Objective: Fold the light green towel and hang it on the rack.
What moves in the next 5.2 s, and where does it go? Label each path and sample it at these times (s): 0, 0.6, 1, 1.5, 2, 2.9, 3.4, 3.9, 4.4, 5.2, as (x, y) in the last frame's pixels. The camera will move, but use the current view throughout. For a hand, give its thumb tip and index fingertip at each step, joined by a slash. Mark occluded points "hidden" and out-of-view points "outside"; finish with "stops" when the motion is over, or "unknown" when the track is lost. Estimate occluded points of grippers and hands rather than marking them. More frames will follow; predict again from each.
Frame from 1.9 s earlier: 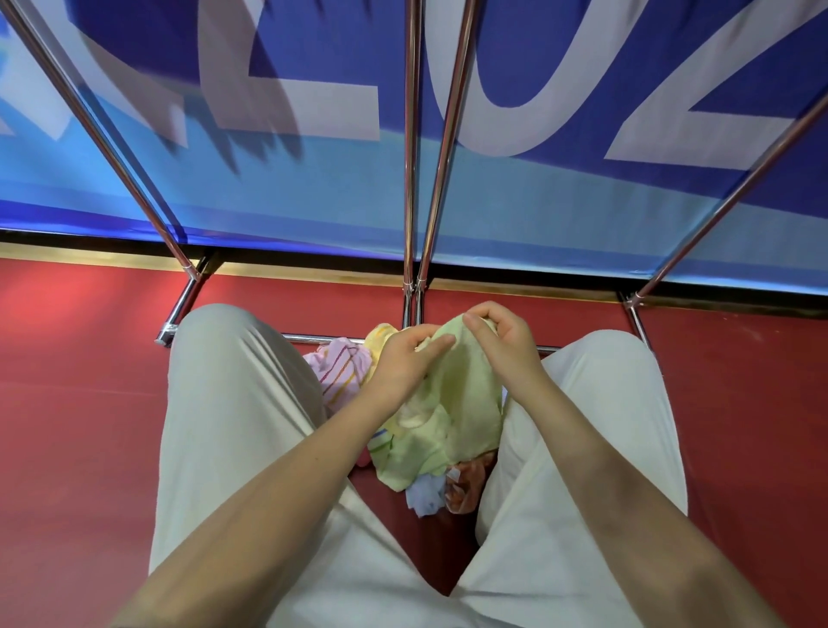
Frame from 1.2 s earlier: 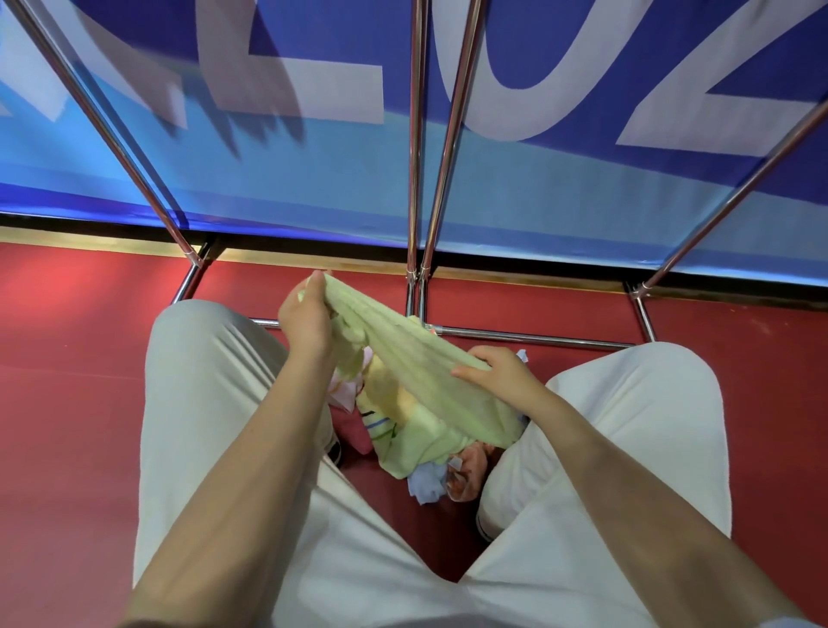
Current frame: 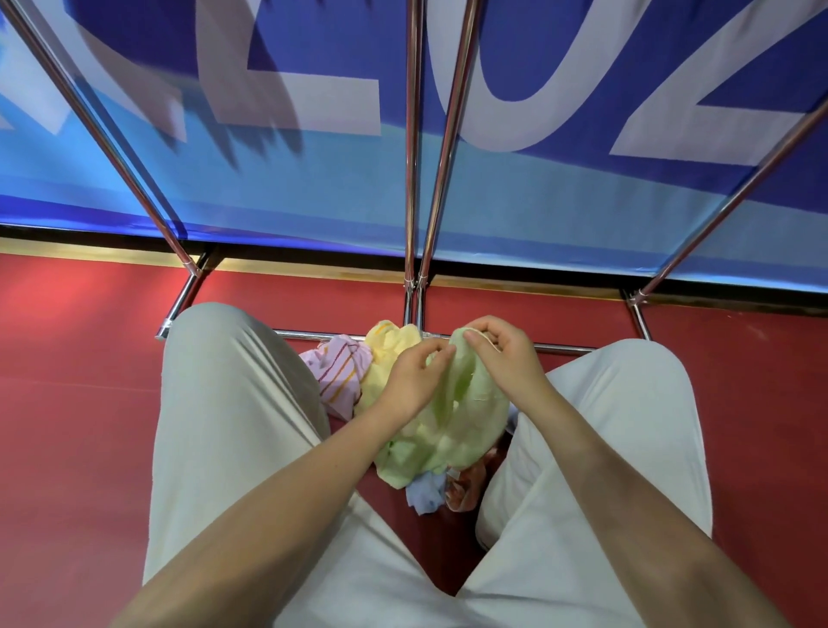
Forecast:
light green towel: (453, 395) (419, 373) (424, 379) (454, 385) (451, 387) (433, 389) (421, 399) (422, 397) (420, 411) (424, 399)
left hand: (449, 346)/(458, 355) (353, 291)/(363, 298) (341, 303)/(349, 307) (436, 330)/(447, 319) (431, 332)/(439, 336) (373, 308)/(388, 314) (377, 313)/(388, 331) (368, 315)/(372, 328) (393, 311)/(397, 326) (402, 301)/(415, 308)
right hand: (468, 332)/(459, 335) (450, 350)/(458, 365) (466, 336)/(461, 341) (464, 317)/(459, 321) (462, 329)/(458, 333) (490, 327)/(476, 318) (453, 348)/(446, 332) (451, 338)/(448, 341) (411, 347)/(416, 350) (421, 342)/(432, 350)

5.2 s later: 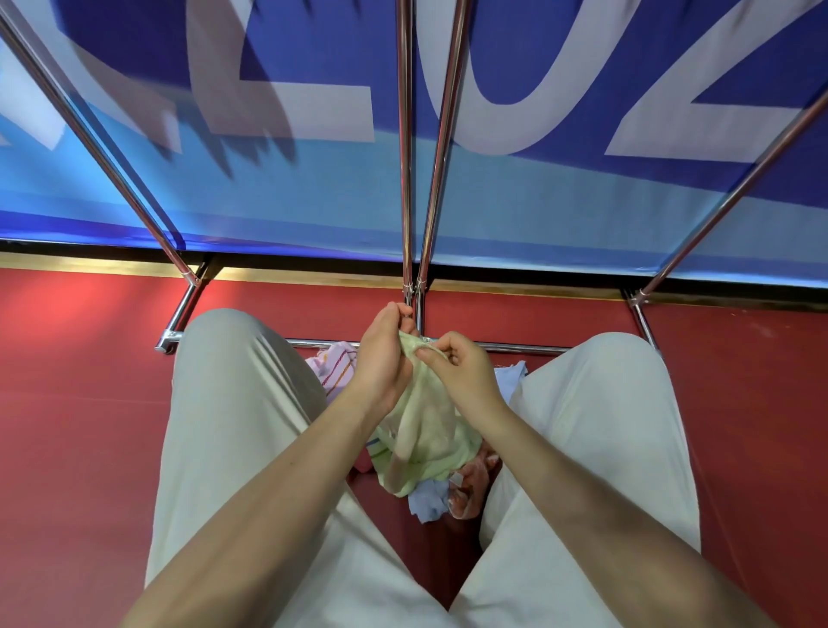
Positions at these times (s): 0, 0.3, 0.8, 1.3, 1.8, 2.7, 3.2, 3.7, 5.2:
light green towel: (420, 408) (425, 397) (430, 385) (423, 385) (424, 392) (440, 392) (423, 381) (382, 376) (404, 361)
left hand: (397, 309)/(410, 316) (401, 306)/(419, 312) (419, 310)/(419, 343) (397, 318)/(417, 324) (416, 327)/(432, 325) (429, 328)/(444, 321) (403, 306)/(418, 309) (292, 288)/(306, 286) (273, 285)/(286, 281)
right hand: (417, 350)/(428, 358) (425, 338)/(436, 350) (446, 322)/(449, 335) (451, 326)/(443, 320) (433, 332)/(433, 333) (443, 319)/(441, 326) (427, 332)/(428, 329) (434, 372)/(439, 367) (525, 320)/(523, 317)

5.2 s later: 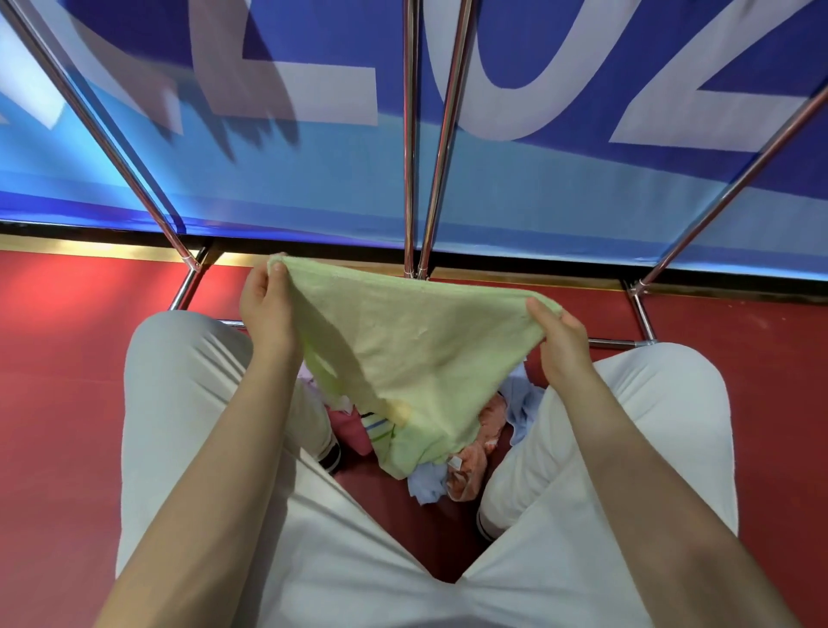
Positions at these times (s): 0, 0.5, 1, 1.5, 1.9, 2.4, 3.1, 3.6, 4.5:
light green towel: (408, 343) (432, 336) (440, 341) (430, 344) (435, 364) (440, 366) (436, 369) (444, 365) (407, 360)
left hand: (278, 266)/(291, 262) (297, 273)/(306, 271) (304, 275)/(310, 276) (301, 276)/(312, 280) (363, 303)/(365, 314) (429, 309)/(440, 309) (417, 303)/(429, 303) (447, 302)/(458, 299) (370, 293)/(380, 302)
right hand: (527, 304)/(525, 302) (557, 290)/(554, 288) (567, 290)/(560, 290) (539, 299)/(535, 302) (495, 315)/(494, 316) (454, 312)/(450, 300) (443, 303)/(440, 307) (458, 298)/(461, 305) (444, 328)/(451, 324)

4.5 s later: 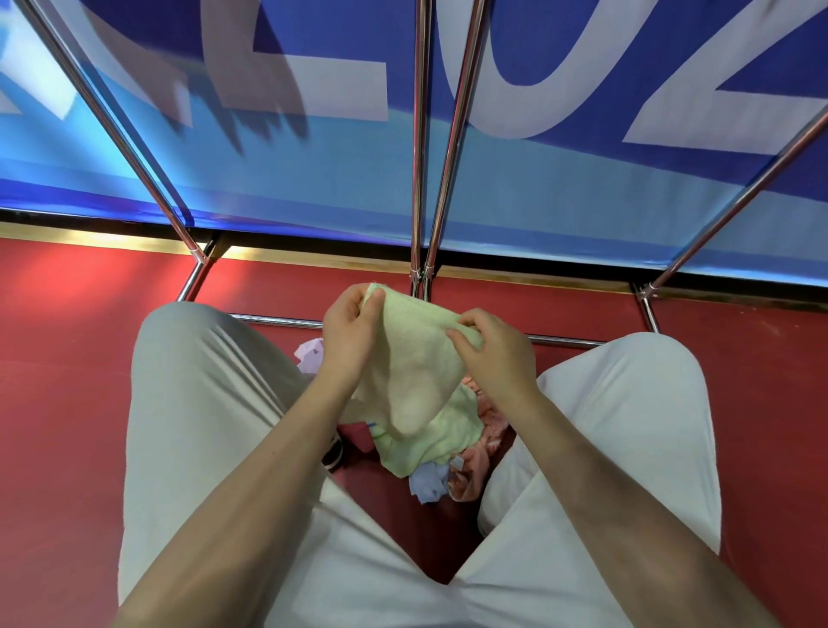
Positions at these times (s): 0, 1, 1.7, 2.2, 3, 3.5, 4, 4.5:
light green towel: (411, 359) (424, 350) (433, 356) (440, 365) (442, 375) (406, 355) (388, 334) (362, 301)
left hand: (376, 290)/(386, 300) (357, 286)/(372, 287) (407, 299)/(415, 297) (415, 297)/(427, 296) (421, 301)/(439, 306) (387, 308)/(402, 311) (350, 265)/(367, 265) (281, 235)/(294, 230)
right hand: (449, 327)/(457, 323) (469, 305)/(471, 316) (458, 302)/(461, 317) (439, 308)/(432, 305) (434, 306)/(440, 309) (407, 324)/(413, 310) (384, 357)/(389, 345) (421, 348)/(412, 339)

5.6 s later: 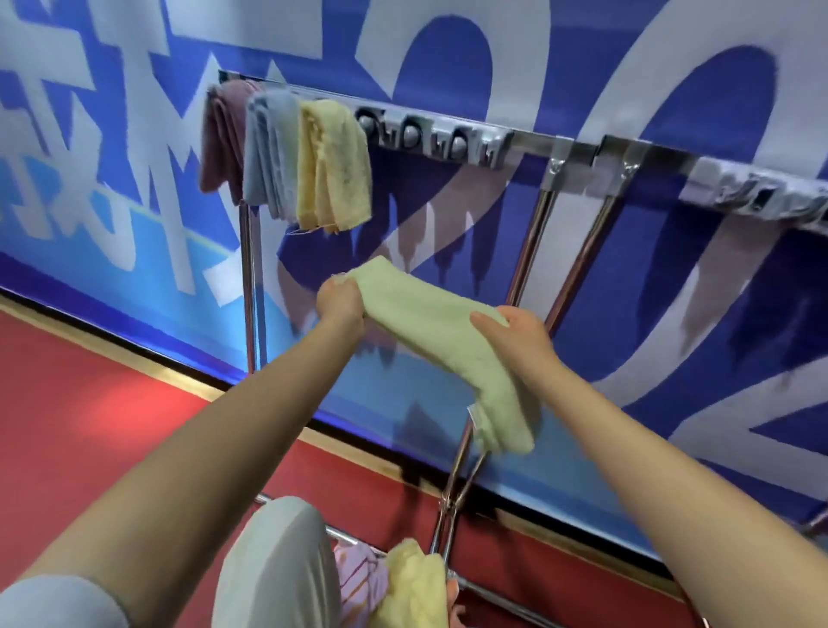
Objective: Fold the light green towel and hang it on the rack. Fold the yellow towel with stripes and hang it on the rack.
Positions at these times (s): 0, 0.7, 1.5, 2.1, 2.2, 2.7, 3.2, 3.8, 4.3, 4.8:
light green towel: (446, 334) (424, 158) (407, 173) (394, 188) (389, 184) (376, 256) stops
yellow towel with stripes: (414, 589) (414, 589) (414, 589) (414, 589) (414, 589) (414, 589) (414, 589) (414, 589) (425, 581) (442, 558)
left hand: (354, 285)/(358, 277) (362, 146)/(379, 170) (357, 120)/(375, 121) (352, 119)/(377, 129) (350, 125)/(375, 147) (415, 263)/(425, 265) (445, 501)/(461, 511) (390, 601)/(386, 601) (397, 591)/(399, 606) (458, 511)/(461, 511)
right hand: (473, 313)/(484, 335) (384, 87)/(398, 97) (403, 114)/(410, 124) (388, 117)/(382, 124) (400, 122)/(396, 110) (463, 319)/(455, 325) (491, 573)/(483, 580) outside outside (462, 524)/(452, 500)

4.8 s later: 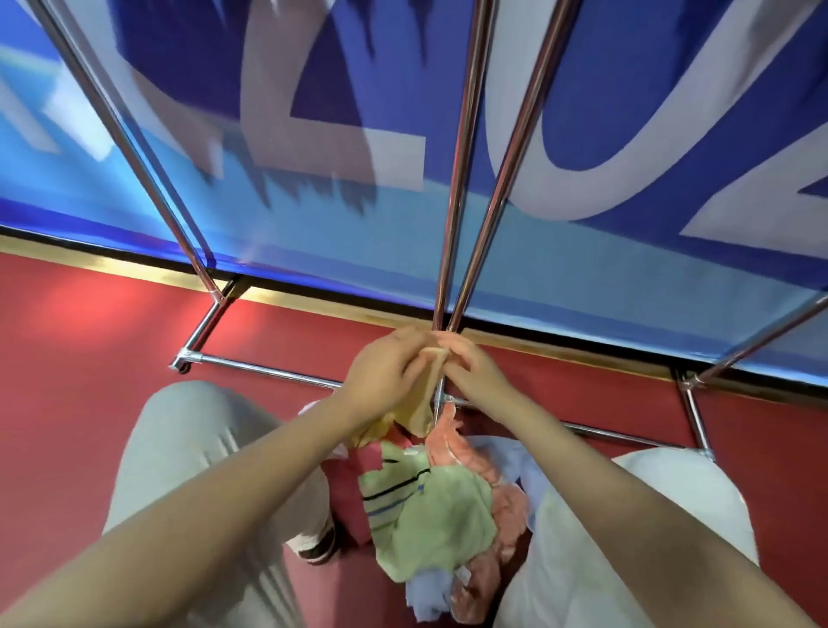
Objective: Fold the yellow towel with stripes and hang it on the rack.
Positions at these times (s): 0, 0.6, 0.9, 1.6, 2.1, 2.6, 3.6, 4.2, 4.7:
yellow towel with stripes: (411, 404) (417, 464) (409, 462) (446, 513) (450, 512) (409, 485) (447, 528) (461, 529) (440, 515)
left hand: (429, 351)/(434, 350) (371, 371)/(389, 372) (341, 375)/(351, 370) (429, 456)/(441, 452) (446, 422)/(453, 444) (378, 365)/(393, 372) (371, 397)/(380, 419) (449, 427)/(474, 434) (433, 415)/(440, 420)
right hand: (439, 362)/(424, 339) (460, 476)/(476, 491) (483, 479)/(488, 500) (504, 423)/(495, 431) (477, 421)/(471, 423) (443, 473)/(470, 506) (487, 457)/(476, 461) (489, 438)/(476, 436) (467, 450)/(461, 459)

